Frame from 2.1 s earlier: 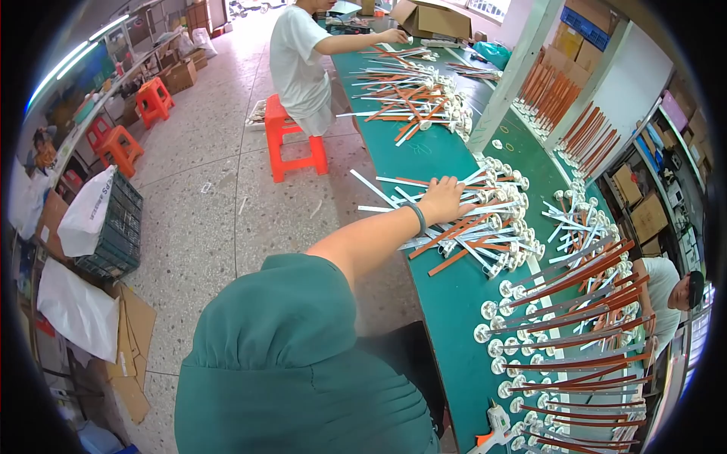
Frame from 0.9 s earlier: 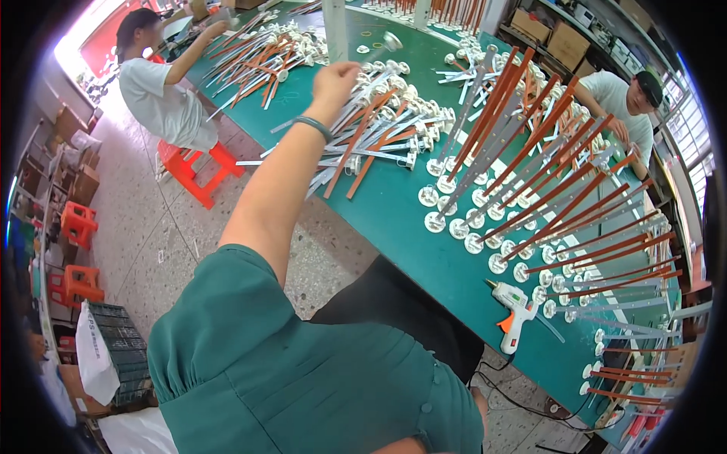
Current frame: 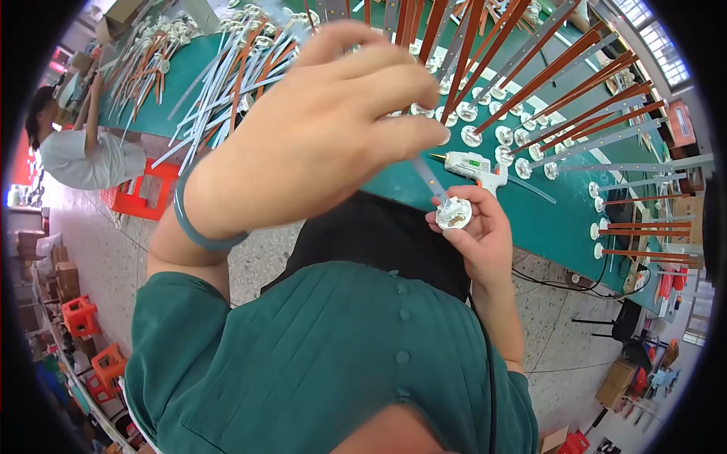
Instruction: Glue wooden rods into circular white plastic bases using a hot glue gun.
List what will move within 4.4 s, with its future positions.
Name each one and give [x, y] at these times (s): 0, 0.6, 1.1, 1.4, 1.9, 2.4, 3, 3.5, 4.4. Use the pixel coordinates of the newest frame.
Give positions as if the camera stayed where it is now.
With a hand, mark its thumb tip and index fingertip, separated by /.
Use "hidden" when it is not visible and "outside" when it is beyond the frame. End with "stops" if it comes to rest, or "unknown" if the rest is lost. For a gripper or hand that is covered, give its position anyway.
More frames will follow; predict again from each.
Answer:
white hot glue gun with orange trigger: [477, 170] [477, 170] [477, 175] [508, 188] [449, 189] [443, 187] [455, 189] [444, 185] [532, 217]
brown and silver strip on round white base: [407, 153] [476, 131] [401, 98] [422, 103] [427, 100] [420, 97] [386, 87] [421, 96] [416, 91]
left hand: [391, 148]/[409, 142] [424, 201]/[441, 178] [390, 151]/[389, 145] [391, 157]/[387, 149] [390, 155]/[391, 149] [392, 156]/[388, 151] [386, 150]/[394, 147] [381, 156]/[392, 151] [416, 167]/[425, 157]
right hand: [444, 232]/[450, 190] [435, 223]/[444, 189] [473, 207]/[499, 192] [478, 216]/[489, 197] [438, 222]/[438, 200] [432, 216]/[435, 202] [446, 218]/[445, 201] [436, 212]/[435, 200] [517, 241]/[512, 224]

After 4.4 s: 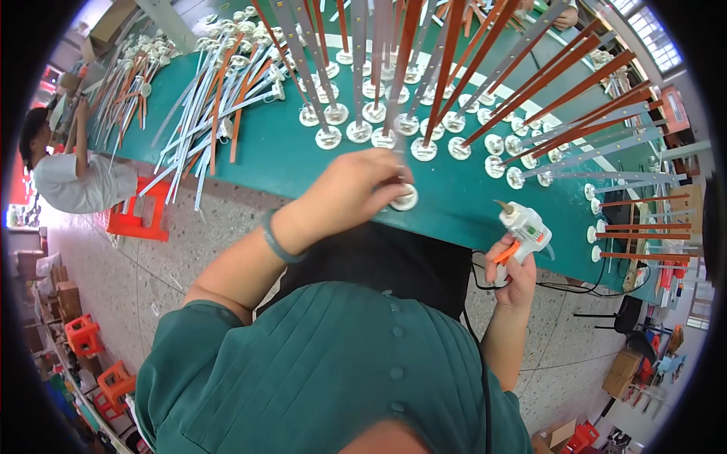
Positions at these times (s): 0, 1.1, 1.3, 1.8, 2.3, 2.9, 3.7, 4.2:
white hot glue gun with orange trigger: [525, 230] [532, 235] [514, 234] [501, 244] [488, 255] [454, 233] [383, 200] [394, 196]
brown and silver strip on round white base: [395, 108] [519, 135] stops
brown and silver strip on round white base: hidden [211, 89] [190, 60] [157, 22] [226, 113] [301, 115] [322, 122] [284, 120]
left hand: [400, 189]/[409, 178] [229, 91]/[243, 81] [207, 44]/[212, 35] [141, 18]/[146, 14] [224, 71]/[228, 48] [327, 170]/[326, 164] [329, 180]/[324, 174] [326, 177]/[327, 170]
right hand: [510, 256]/[505, 237] [511, 257]/[513, 237] [497, 257]/[500, 239] [482, 268]/[486, 250] [465, 280]/[465, 255] [445, 259]/[441, 235] [388, 225]/[387, 213] [396, 221]/[395, 213]

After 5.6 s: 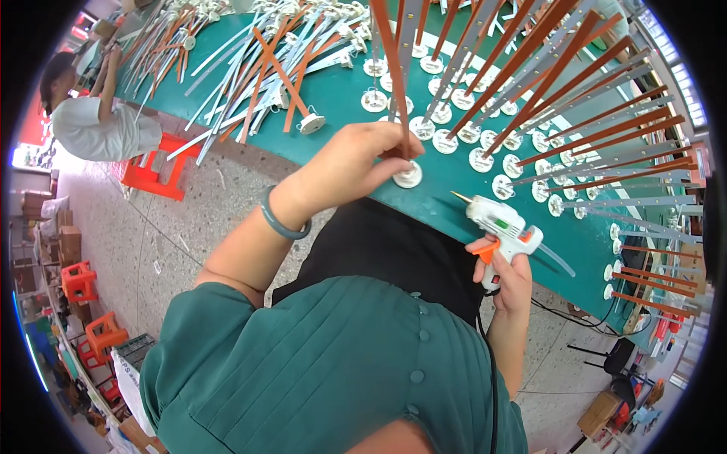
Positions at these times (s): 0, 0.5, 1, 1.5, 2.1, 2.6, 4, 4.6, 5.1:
white hot glue gun with orange trigger: [502, 227] [534, 241] [537, 244] [530, 247] [506, 247] [489, 227] [448, 197] [460, 208] [453, 200]
brown and silver strip on round white base: [399, 93] [521, 121] [515, 125] stops
brown and silver strip on round white base: [284, 77] [284, 77] [276, 74] [284, 80] [295, 81] [379, 83] [429, 104] [393, 96] [446, 104]
left hand: [409, 166]/[415, 151] [469, 164]/[471, 151] [304, 82]/[288, 81] [294, 85]/[272, 63] [306, 94]/[303, 77] [384, 154]/[382, 142] [395, 163]/[389, 156] [389, 166]/[401, 160] [395, 169]/[408, 162]
right hand: [490, 252]/[484, 236] [522, 259]/[515, 241] [523, 264]/[518, 245] [516, 269]/[509, 250] [495, 270]/[484, 244] [476, 250]/[471, 226] [438, 222]/[438, 217] [450, 231]/[446, 216] [444, 223]/[442, 214]

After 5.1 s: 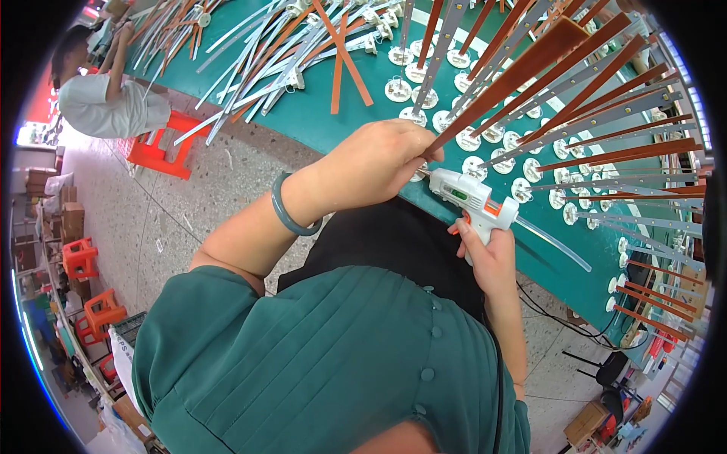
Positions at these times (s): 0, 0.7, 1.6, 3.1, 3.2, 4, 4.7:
white hot glue gun with orange trigger: [473, 200] [503, 250] [585, 309] [576, 306] [573, 305] [538, 258] [490, 243]
brown and silver strip on round white base: [483, 104] [361, 135] [620, 216] [620, 231] stops
brown and silver strip on round white base: hidden hidden hidden [239, 92] [239, 93] [439, 143] [520, 176]
left hand: [419, 164]/[434, 158] [389, 180]/[406, 179] [564, 221]/[583, 211] [267, 87]/[269, 78] [265, 85]/[267, 76] [411, 184]/[406, 151] [447, 186]/[453, 178]
right hand: [462, 223]/[460, 213] [481, 265]/[482, 247] [568, 315]/[568, 303] [553, 315]/[549, 301] [546, 311]/[545, 300] [466, 269]/[505, 261] [483, 254]/[479, 234]

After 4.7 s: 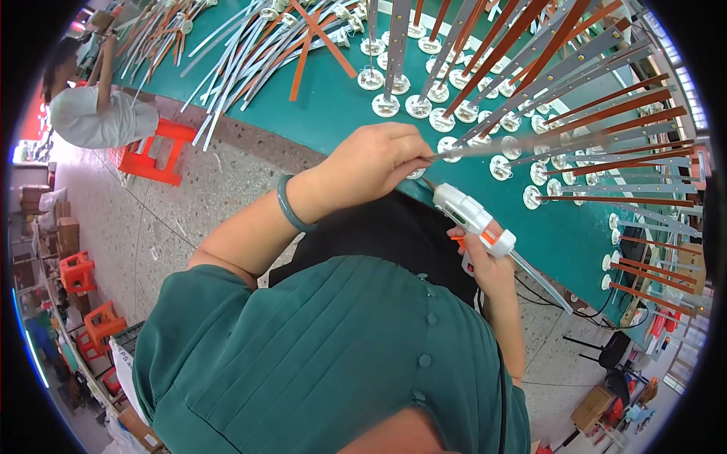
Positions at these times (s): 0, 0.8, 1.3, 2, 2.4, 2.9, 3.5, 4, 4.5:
white hot glue gun with orange trigger: [473, 221] [463, 205] [464, 204] [463, 204] [462, 199] [470, 194] [521, 234] [546, 264] [579, 256]
brown and silver strip on round white base: [494, 149] [500, 149] [494, 128] [448, 92] [470, 117] [474, 106] [334, 14] [473, 51] [461, 70]
left hand: [421, 164]/[426, 157] [426, 165]/[423, 158] [425, 163]/[425, 157] [411, 158]/[427, 151] [409, 161]/[425, 155] [412, 161]/[425, 156] [363, 105]/[367, 95] [412, 125]/[416, 115] [417, 126]/[429, 105]
right hand: [466, 233]/[461, 213] [448, 214]/[451, 209] [452, 214]/[452, 203] [455, 215]/[453, 200] [455, 206]/[451, 213] [463, 202]/[457, 213] [522, 246]/[502, 240] [541, 283]/[538, 250] [578, 258]/[576, 254]

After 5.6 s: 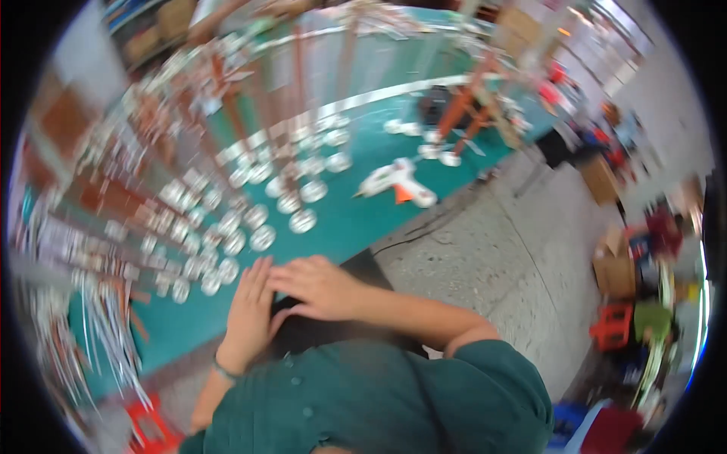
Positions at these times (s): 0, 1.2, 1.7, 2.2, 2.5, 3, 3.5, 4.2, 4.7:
white hot glue gun with orange trigger: [395, 180] [395, 180] [395, 183] [376, 191] stops
left hand: [287, 311]/[277, 271] [245, 309]/[243, 308] [247, 308]/[244, 309] [244, 313]/[242, 312] [254, 309]/[250, 309] [220, 314]/[216, 316] stops
right hand: [298, 313]/[275, 283] [422, 171]/[417, 155] [420, 164]/[416, 159] [409, 177]/[404, 163] [353, 230]/[349, 223] [300, 268]/[298, 263] [267, 255]/[258, 245] [317, 298]/[322, 299] [276, 265]/[254, 251]

